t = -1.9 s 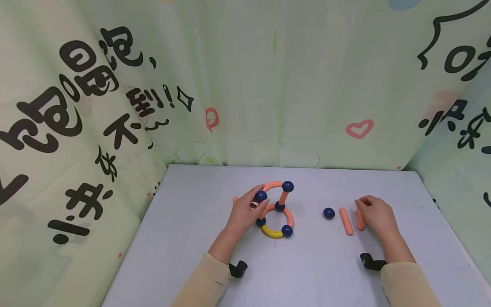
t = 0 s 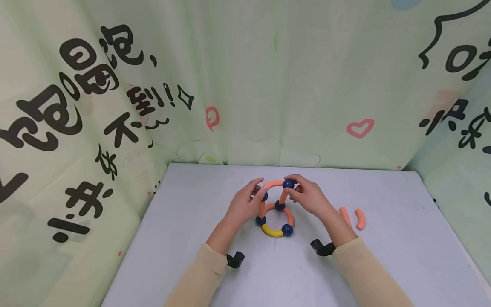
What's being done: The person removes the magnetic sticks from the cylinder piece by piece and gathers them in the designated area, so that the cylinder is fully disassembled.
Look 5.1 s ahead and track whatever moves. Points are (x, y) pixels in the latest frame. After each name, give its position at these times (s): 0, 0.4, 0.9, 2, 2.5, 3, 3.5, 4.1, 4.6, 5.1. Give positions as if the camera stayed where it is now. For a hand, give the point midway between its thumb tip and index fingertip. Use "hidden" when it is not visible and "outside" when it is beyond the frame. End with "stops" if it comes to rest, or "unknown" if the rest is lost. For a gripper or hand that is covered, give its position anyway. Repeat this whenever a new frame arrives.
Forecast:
curved pink magnetic stick: (273, 183) (274, 183) (275, 182) (274, 183) (274, 184) (273, 186) (269, 186) (268, 188) stops
left hand: (272, 183) (277, 180) (284, 181) (284, 183) (282, 182) (282, 184) (276, 186) (277, 190) stops

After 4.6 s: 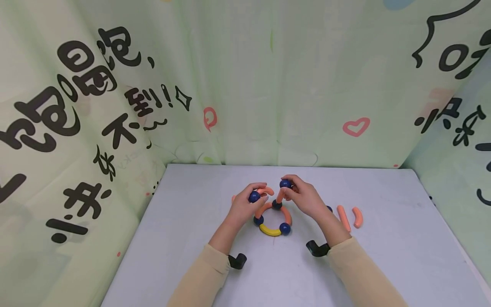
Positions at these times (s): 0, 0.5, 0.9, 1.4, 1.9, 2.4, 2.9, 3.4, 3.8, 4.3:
dark blue magnetic ball: (285, 184) (284, 183) (282, 183) (281, 183) (281, 183) (282, 181) (300, 183) (318, 187) (319, 193) (318, 196)
right hand: (287, 184) (287, 182) (285, 181) (283, 181) (285, 180) (285, 178) (302, 179) (319, 184) (321, 189) (320, 192)

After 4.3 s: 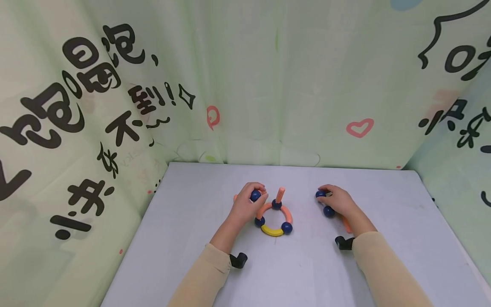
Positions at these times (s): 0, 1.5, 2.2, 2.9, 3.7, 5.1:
straight pink magnetic stick: (280, 194) (280, 195) (280, 195) (280, 194) (280, 192) (301, 198)
right hand: (322, 192) (285, 193) (281, 197) (281, 197) (282, 196) (307, 198)

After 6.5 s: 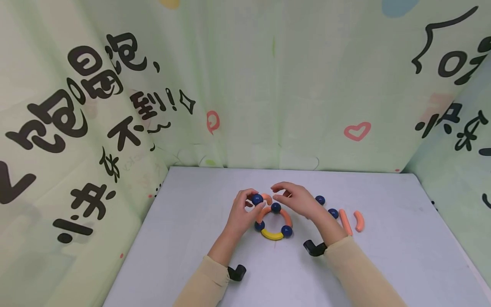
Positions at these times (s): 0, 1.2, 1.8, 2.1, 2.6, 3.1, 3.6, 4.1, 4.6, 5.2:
curved pink magnetic stick: (268, 198) (269, 199) (282, 199) (289, 202) (299, 204) (300, 204) (298, 203) hidden hidden (298, 204)
left hand: (268, 196) (268, 197) (268, 197) (267, 198) (266, 197) (268, 207) stops
right hand: (278, 193) (268, 197) (280, 192) (288, 193) (298, 196) (299, 195) (299, 196) (279, 192) (265, 199) (265, 200)

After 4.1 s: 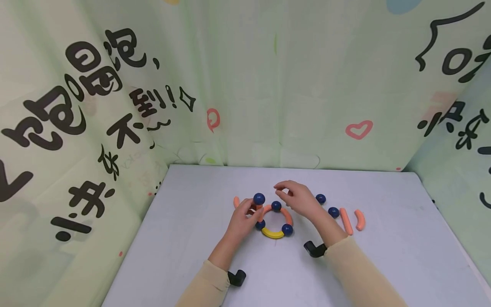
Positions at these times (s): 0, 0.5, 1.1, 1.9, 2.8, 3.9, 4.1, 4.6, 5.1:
dark blue magnetic ball: (259, 199) (260, 200) (261, 201) (270, 196) (319, 208) (317, 210) stops
right hand: (280, 190) (266, 198) (266, 199) (276, 194) (323, 205) (312, 208) (298, 215) (284, 230) (284, 231)

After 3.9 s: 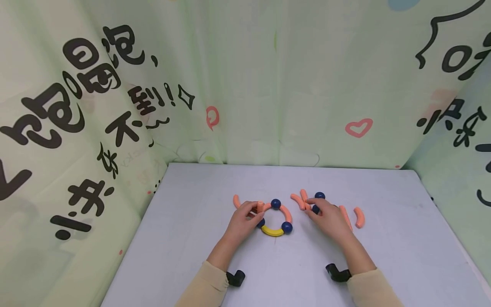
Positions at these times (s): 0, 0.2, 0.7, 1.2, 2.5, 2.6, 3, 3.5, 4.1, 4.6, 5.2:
straight pink magnetic stick: (260, 210) (260, 210) (261, 209) (260, 209) (253, 201) (249, 200) (234, 198) (228, 204) stops
left hand: (270, 208) (270, 208) (269, 211) (269, 210) (263, 205) (259, 204) (242, 196) (239, 200) (242, 201) (254, 205) (271, 219)
right hand: (311, 206) (297, 213) (283, 228) stops

